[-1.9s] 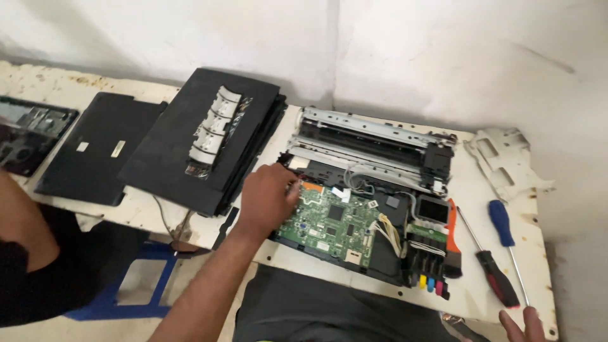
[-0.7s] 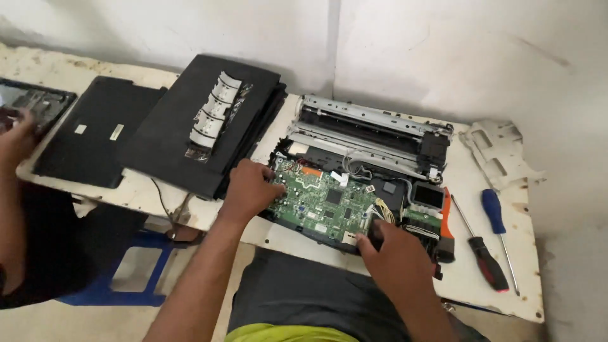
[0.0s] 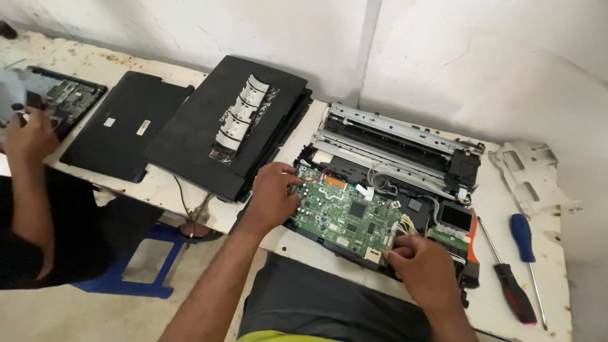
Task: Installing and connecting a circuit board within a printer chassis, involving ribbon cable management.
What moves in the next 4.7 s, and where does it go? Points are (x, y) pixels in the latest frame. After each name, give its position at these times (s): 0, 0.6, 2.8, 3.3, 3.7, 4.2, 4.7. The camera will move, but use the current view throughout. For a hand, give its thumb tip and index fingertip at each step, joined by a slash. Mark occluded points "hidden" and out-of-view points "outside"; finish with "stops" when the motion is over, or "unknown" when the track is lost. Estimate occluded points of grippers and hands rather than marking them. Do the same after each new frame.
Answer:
left hand: (300, 195)/(301, 183) (299, 197)/(300, 179) (296, 204)/(294, 194) (294, 205)/(291, 196) (270, 218)/(235, 193) (289, 222)/(297, 238) (290, 222)/(300, 240)

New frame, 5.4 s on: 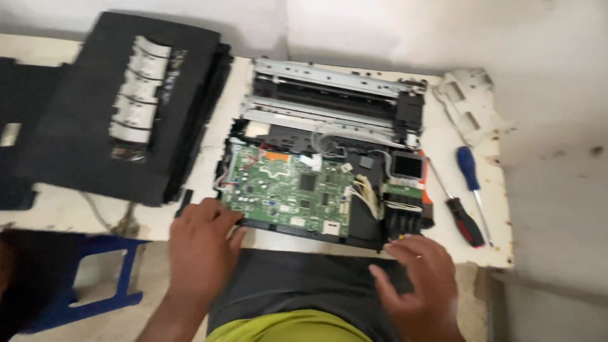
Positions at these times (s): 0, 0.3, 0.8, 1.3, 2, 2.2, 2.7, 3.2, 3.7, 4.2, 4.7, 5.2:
left hand: (243, 233)/(238, 219) (244, 231)/(238, 215) (244, 230)/(246, 214) (239, 230)/(244, 217) (242, 234)/(245, 219) (242, 234)/(246, 220) (246, 233)/(245, 223) (246, 232)/(239, 220) (240, 230)/(240, 218) (229, 210)/(243, 240) (226, 214)/(238, 240) (202, 218)/(194, 247)
right hand: (374, 266)/(387, 248) (389, 265)/(399, 249) (382, 252)/(385, 241) (380, 253)/(381, 246) (370, 259)/(378, 255) (376, 261)/(377, 257) (357, 255)/(369, 245) (332, 251)/(333, 240) (332, 246)/(332, 233) (336, 247)/(335, 231) (337, 246)/(336, 228) (329, 249)/(332, 231)

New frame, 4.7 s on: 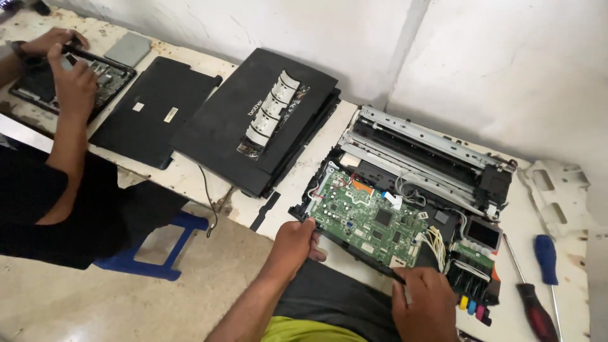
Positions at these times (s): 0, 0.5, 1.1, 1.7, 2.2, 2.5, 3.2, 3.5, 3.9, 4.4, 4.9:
left hand: (312, 218)/(317, 243) (299, 214)/(284, 235) (301, 227)/(307, 214) (285, 221)/(301, 219) (302, 220)/(304, 214) (305, 212)/(315, 213) (296, 214)/(300, 219) (299, 224)/(316, 201) (298, 218)/(293, 225) (291, 227)/(280, 210) (283, 236)/(277, 215)

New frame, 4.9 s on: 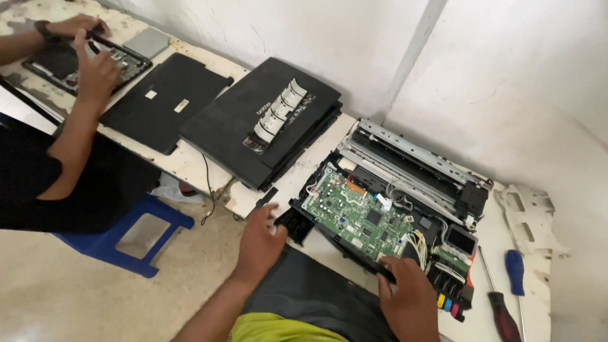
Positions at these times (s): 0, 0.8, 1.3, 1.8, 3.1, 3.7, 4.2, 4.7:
left hand: (281, 225)/(276, 206) (315, 237)/(319, 221) (314, 233)/(319, 224) (316, 234)/(319, 222) (327, 235)/(321, 255) (334, 234)/(332, 241) (335, 235)/(321, 244) (337, 232)/(331, 239)
right hand: (379, 276)/(382, 260) (416, 301)/(431, 288) (414, 307)/(416, 293) (410, 307)/(410, 297) (406, 309)/(413, 303) (397, 306)/(414, 297) (386, 267)/(381, 259) (387, 266)/(384, 259)

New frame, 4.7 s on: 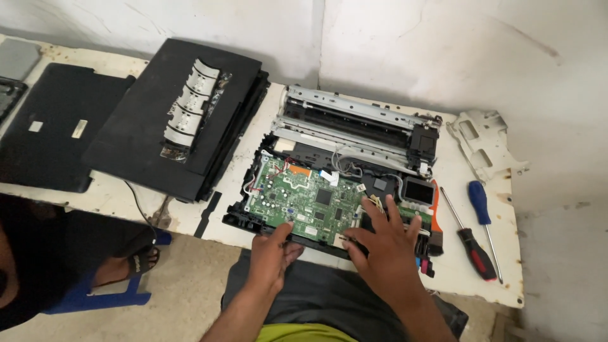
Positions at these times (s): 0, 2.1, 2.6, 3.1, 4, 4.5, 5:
left hand: (290, 223)/(289, 229) (253, 223)/(239, 205) (229, 220)/(220, 195) (241, 212)/(246, 189) (240, 212)/(241, 190) (244, 207)/(243, 186) (243, 214)/(245, 184)

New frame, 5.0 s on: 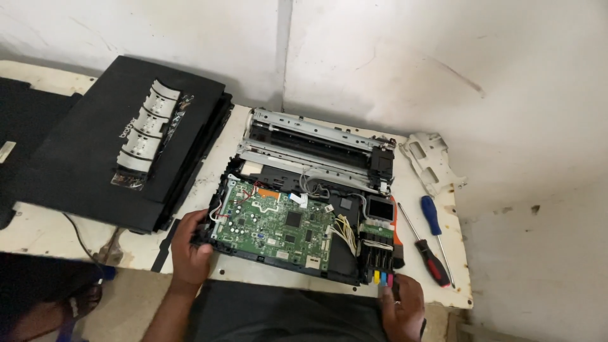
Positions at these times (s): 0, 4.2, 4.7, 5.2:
left hand: (207, 245)/(208, 211) (195, 243)/(168, 220) (224, 246)/(202, 201) (226, 250)/(202, 207)

